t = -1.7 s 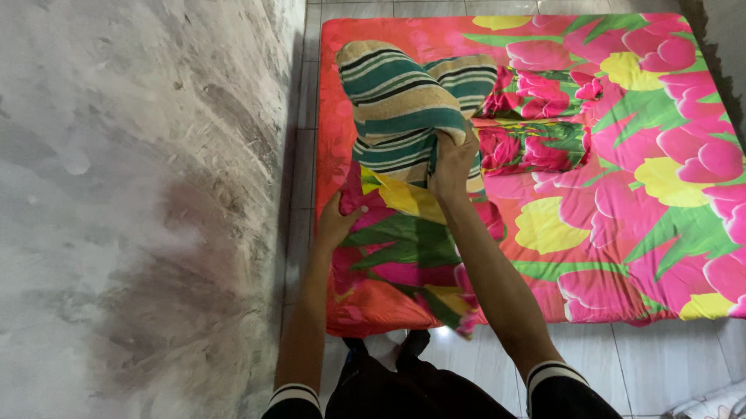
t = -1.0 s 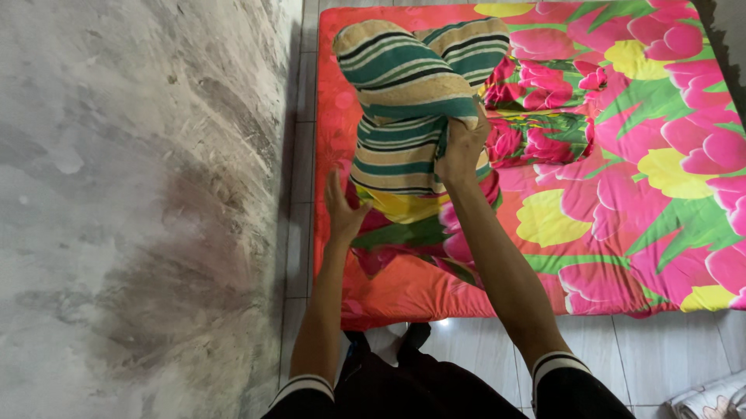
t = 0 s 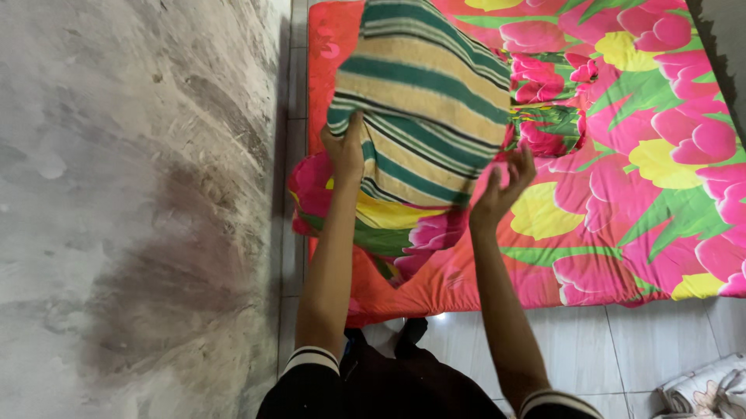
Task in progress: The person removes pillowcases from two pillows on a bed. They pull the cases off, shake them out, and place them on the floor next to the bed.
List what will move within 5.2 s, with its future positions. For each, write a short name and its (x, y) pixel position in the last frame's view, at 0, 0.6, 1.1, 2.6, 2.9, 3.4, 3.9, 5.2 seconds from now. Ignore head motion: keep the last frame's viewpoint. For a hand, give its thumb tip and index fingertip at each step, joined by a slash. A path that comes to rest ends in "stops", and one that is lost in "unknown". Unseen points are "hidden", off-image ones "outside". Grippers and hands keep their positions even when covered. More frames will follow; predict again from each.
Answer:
green and tan striped pillow: (420, 105) (375, 96) (367, 104) (443, 195) (499, 230) (602, 325) outside outside
pink floral pillowcase: (390, 230) (385, 225) (367, 233) hidden hidden outside outside outside
left hand: (356, 117)/(351, 116) (307, 102)/(299, 97) (299, 94)/(300, 96) (400, 142)/(398, 146) (469, 177)/(460, 184) (595, 270)/(582, 267) (640, 372)/(623, 364) outside
right hand: (496, 168)/(523, 150) (452, 217)/(442, 226) (429, 235)/(424, 243) (516, 168)/(497, 180) (576, 224)/(559, 238) (666, 391)/(641, 390) outside outside

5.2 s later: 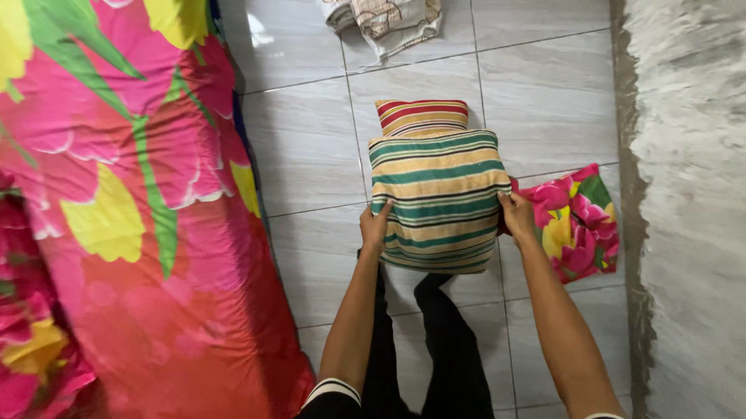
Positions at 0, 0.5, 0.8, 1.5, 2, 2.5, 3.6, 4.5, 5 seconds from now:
green and tan striped pillow: (439, 200) (434, 168) (430, 168) (413, 170) stops
pink floral pillowcase: (511, 204) (491, 210) (494, 204) (598, 210) outside outside outside outside (742, 396)
left hand: (390, 202)/(388, 201) (395, 171)/(384, 165) (401, 190)/(381, 186) (526, 223)/(525, 176) (728, 210)/(734, 180) outside (645, 199)/(608, 230) outside/(696, 69) outside
right hand: (500, 192)/(502, 199) (486, 159)/(487, 161) (498, 177)/(504, 169) (683, 230)/(673, 198) outside outside unknown

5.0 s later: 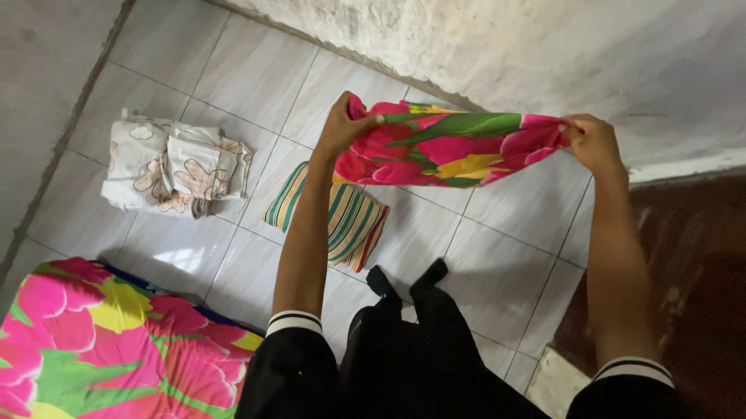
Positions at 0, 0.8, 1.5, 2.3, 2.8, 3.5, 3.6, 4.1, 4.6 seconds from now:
pink floral pillowcase: (449, 145) (471, 160) (461, 120) (439, 170) (439, 170) (439, 170) hidden hidden hidden
left hand: (379, 118)/(359, 115) (413, 145)/(413, 146) (417, 128)/(418, 123) (411, 163)/(416, 167) (350, 218)/(356, 209) outside outside outside outside
right hand: (562, 127)/(563, 125) (542, 173)/(539, 171) (511, 149)/(509, 138) (483, 153)/(473, 154) (406, 165)/(394, 161) (313, 394)/(301, 387) outside/(299, 416) outside outside

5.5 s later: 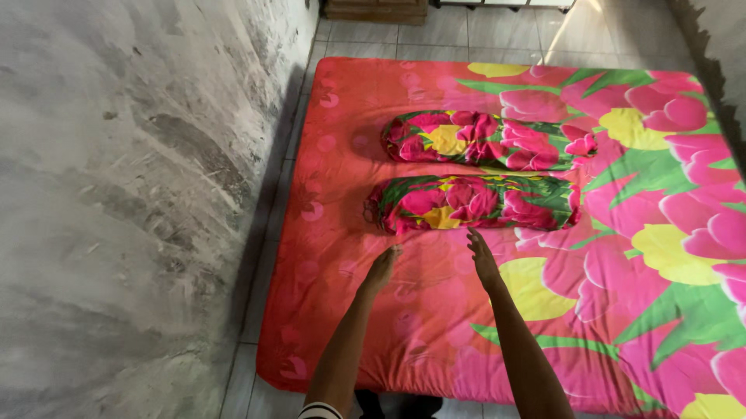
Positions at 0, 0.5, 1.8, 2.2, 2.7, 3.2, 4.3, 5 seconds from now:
bolster in pink floral cover: (472, 203) (472, 203) (471, 182) (456, 208) (429, 243) (434, 295) (421, 316) (405, 318)
left hand: (395, 247)/(403, 241) (389, 185)/(387, 180) (400, 197)/(405, 194) (423, 181)/(426, 178) (458, 228)/(458, 227) (474, 275)/(477, 273) (431, 229)/(429, 223) (414, 229)/(416, 229)
right hand: (476, 238)/(470, 228) (450, 177)/(450, 169) (441, 198)/(443, 184) (455, 216)/(464, 205) (468, 254)/(479, 240) (433, 255)/(434, 219) (469, 268)/(458, 244) (439, 271)/(442, 254)

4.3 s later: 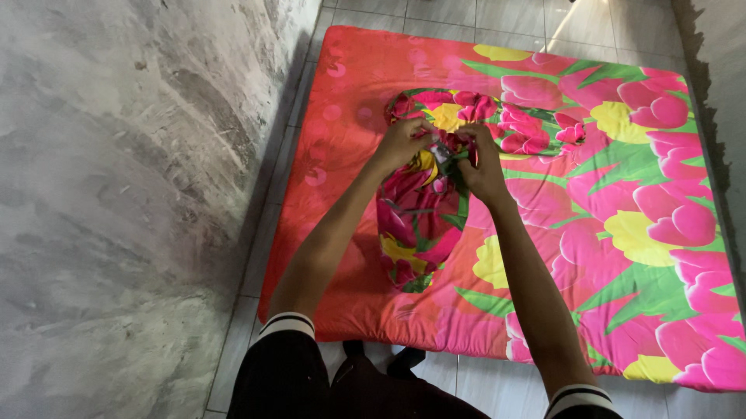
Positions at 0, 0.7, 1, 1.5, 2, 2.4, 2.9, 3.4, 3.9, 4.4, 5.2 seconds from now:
bolster in pink floral cover: (422, 207) (409, 208) (405, 206) (408, 209) (407, 208) (411, 205) (412, 204) (424, 203) (419, 207) (419, 217) (416, 217)
left hand: (436, 138)/(434, 135) (424, 132)/(424, 136) (412, 138)/(411, 141) (434, 166)/(441, 143) (421, 141)/(422, 140) (348, 119)/(354, 129) (445, 154)/(437, 146) (412, 204)/(408, 203) (450, 160)/(467, 132) (450, 151)/(440, 140) (454, 153)/(440, 140)
right hand: (466, 161)/(461, 136) (443, 164)/(446, 151) (457, 152)/(454, 146) (459, 148)/(456, 142) (460, 152)/(457, 147) (466, 151)/(464, 146) (461, 149)/(462, 145) (480, 144)/(480, 141) (471, 152)/(470, 147) (454, 154)/(468, 151) (434, 175)/(442, 169)

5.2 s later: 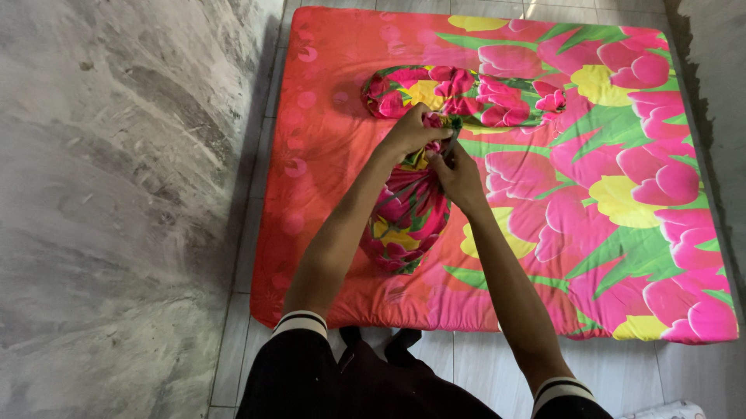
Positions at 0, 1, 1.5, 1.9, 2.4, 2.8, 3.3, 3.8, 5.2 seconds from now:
bolster in pink floral cover: (410, 200) (426, 184) (420, 186) (420, 192) (424, 189) (445, 184) (453, 188) (447, 184) (465, 188)
left hand: (450, 132)/(436, 119) (402, 86)/(399, 68) (401, 95)/(399, 88) (415, 109)/(419, 99) (426, 105)/(422, 98) (416, 112)/(405, 97) (456, 94)/(464, 84) (433, 118)/(432, 87) (462, 115)/(468, 97)
right hand: (430, 156)/(438, 150) (461, 113)/(484, 106) (458, 126)/(467, 90) (432, 110)/(438, 108) (443, 109)/(447, 95) (471, 88)/(478, 85) (474, 102)/(488, 82) (506, 88)/(514, 101) (515, 104)/(506, 95)

